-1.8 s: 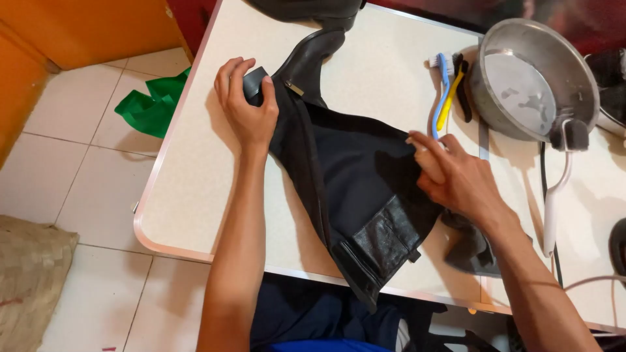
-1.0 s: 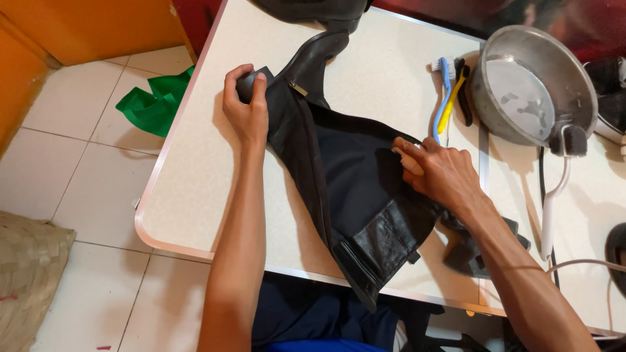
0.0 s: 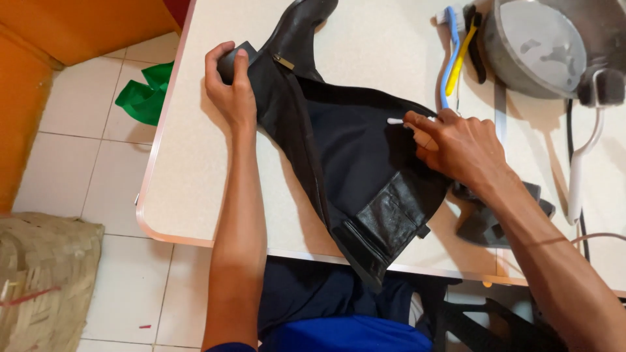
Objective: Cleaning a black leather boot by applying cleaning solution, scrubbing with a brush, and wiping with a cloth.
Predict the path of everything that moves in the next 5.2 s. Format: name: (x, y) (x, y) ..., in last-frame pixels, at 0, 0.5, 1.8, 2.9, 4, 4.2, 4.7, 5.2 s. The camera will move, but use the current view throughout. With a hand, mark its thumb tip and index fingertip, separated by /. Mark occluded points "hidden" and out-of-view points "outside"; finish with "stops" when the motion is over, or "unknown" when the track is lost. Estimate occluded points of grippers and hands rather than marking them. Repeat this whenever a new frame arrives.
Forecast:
pale pink pump bottle: (427, 138) (457, 128) (527, 129) stops
long white-handled scrub brush: (585, 147) (585, 147) outside (470, 153) (467, 140) (483, 144) (485, 161) hidden
left hand: (239, 55)/(233, 46) (239, 55)/(234, 46) (244, 53)/(230, 43) (275, 53)/(260, 35) (377, 140)/(390, 83) (377, 140)/(390, 83) (374, 139)/(387, 80) (377, 139)/(392, 84)
right hand: (421, 147)/(409, 114) (431, 138)/(432, 92) outside (460, 163)/(450, 127) (463, 143)/(449, 117) (472, 148)/(459, 122) (469, 155)/(456, 127) unknown

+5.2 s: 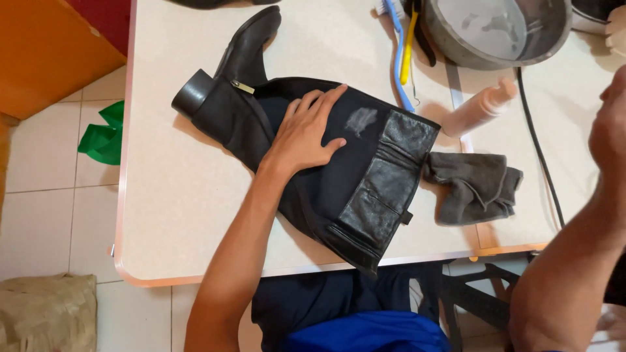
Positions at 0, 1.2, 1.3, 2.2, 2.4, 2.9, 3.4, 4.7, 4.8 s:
long white-handled scrub brush: hidden (567, 7) (579, 3) (432, 115) (437, 119) (437, 128) (447, 132) (477, 116) (473, 131)

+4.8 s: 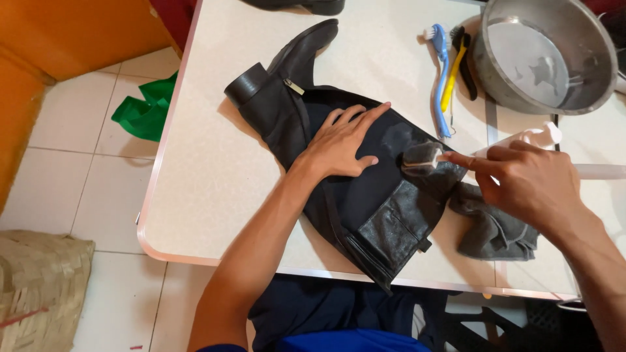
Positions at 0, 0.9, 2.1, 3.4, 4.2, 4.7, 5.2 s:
long white-handled scrub brush: (514, 166) (501, 164) (484, 147) (503, 155) (521, 149) (514, 168) (514, 165)
right hand: (486, 156)/(450, 148) (477, 158)/(450, 130) (467, 146)/(431, 128) (475, 143)/(441, 133) (490, 147)/(456, 129) (488, 161)/(447, 148) (487, 159)/(443, 148)

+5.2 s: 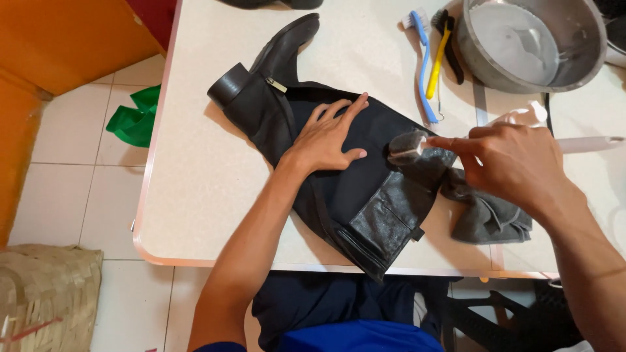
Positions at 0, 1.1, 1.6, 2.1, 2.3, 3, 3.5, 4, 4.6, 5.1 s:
long white-handled scrub brush: (503, 147) (506, 130) (513, 121) (475, 129) (495, 144) (476, 127) (495, 142) (610, 91) (557, 128) (557, 128)
dark grey cloth: (488, 212) (488, 212) (488, 212) (488, 212) (488, 212) (488, 212) (488, 212) (488, 212) (488, 212) (431, 142)
right hand: (475, 143)/(431, 134) (475, 127)/(435, 119) (473, 125)/(435, 111) (462, 128)/(417, 117) (478, 146)/(426, 130) (461, 126)/(420, 109) (467, 141)/(434, 122) (599, 110)/outside (526, 176)/(538, 161) (443, 150)/(438, 127)

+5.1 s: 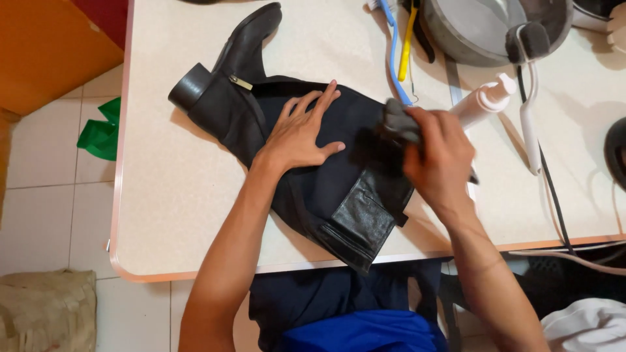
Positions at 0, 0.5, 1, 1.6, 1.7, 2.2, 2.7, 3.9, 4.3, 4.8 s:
tall black leather boot, unzipped: (305, 154) (307, 156) (310, 162) (304, 157) (304, 156) (306, 154) (330, 150) (315, 166) (313, 161) (312, 156)
dark grey cloth: (406, 127) (393, 149) (389, 136) (379, 119) (375, 123) (466, 182) (456, 193) (430, 157) (436, 154) (436, 154)
left hand: (340, 147)/(334, 83) (342, 147)/(335, 85) (343, 150)/(332, 80) (342, 150)/(335, 81) (341, 150)/(334, 81) (344, 149)/(345, 80) (431, 203)/(441, 172) (348, 158)/(349, 103) stops
right hand: (418, 134)/(410, 112) (386, 157)/(388, 144) (379, 136)/(374, 123) (383, 133)/(362, 116) (373, 135)/(352, 118) (472, 173)/(486, 157) (486, 206)/(496, 194) (356, 121)/(354, 100) (364, 130)/(360, 110) (370, 115)/(372, 81)

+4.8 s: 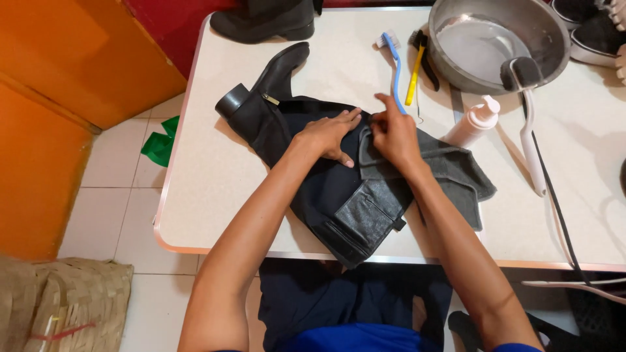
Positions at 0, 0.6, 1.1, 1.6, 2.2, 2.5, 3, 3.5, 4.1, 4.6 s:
tall black leather boot, unzipped: (318, 161) (313, 159) (318, 155) (326, 153) (325, 152) (325, 152) (325, 152) (329, 158) (331, 163) (324, 158)
pale pink pump bottle: (472, 125) (472, 125) (472, 125) (472, 125) (472, 125) (472, 125) (471, 124) (481, 143) (392, 184) (367, 181)
dark grey cloth: (438, 171) (520, 197) (454, 190) stops
left hand: (349, 170)/(357, 118) (347, 166)/(357, 130) (367, 226)/(367, 196) (358, 187)/(363, 174) (342, 168)/(345, 175) (346, 157)/(348, 161) (351, 158)/(361, 157) (299, 157)/(310, 142) (322, 160)/(319, 155) (327, 180)/(322, 155)
right hand: (372, 131)/(373, 101) (598, 186)/(612, 173) (465, 253)/(476, 225) (447, 261)/(448, 261) (418, 307)/(401, 282) (477, 181)/(504, 159) (459, 141)/(518, 108) (479, 146)/(485, 137) (374, 189)/(362, 150) (354, 190)/(333, 160)

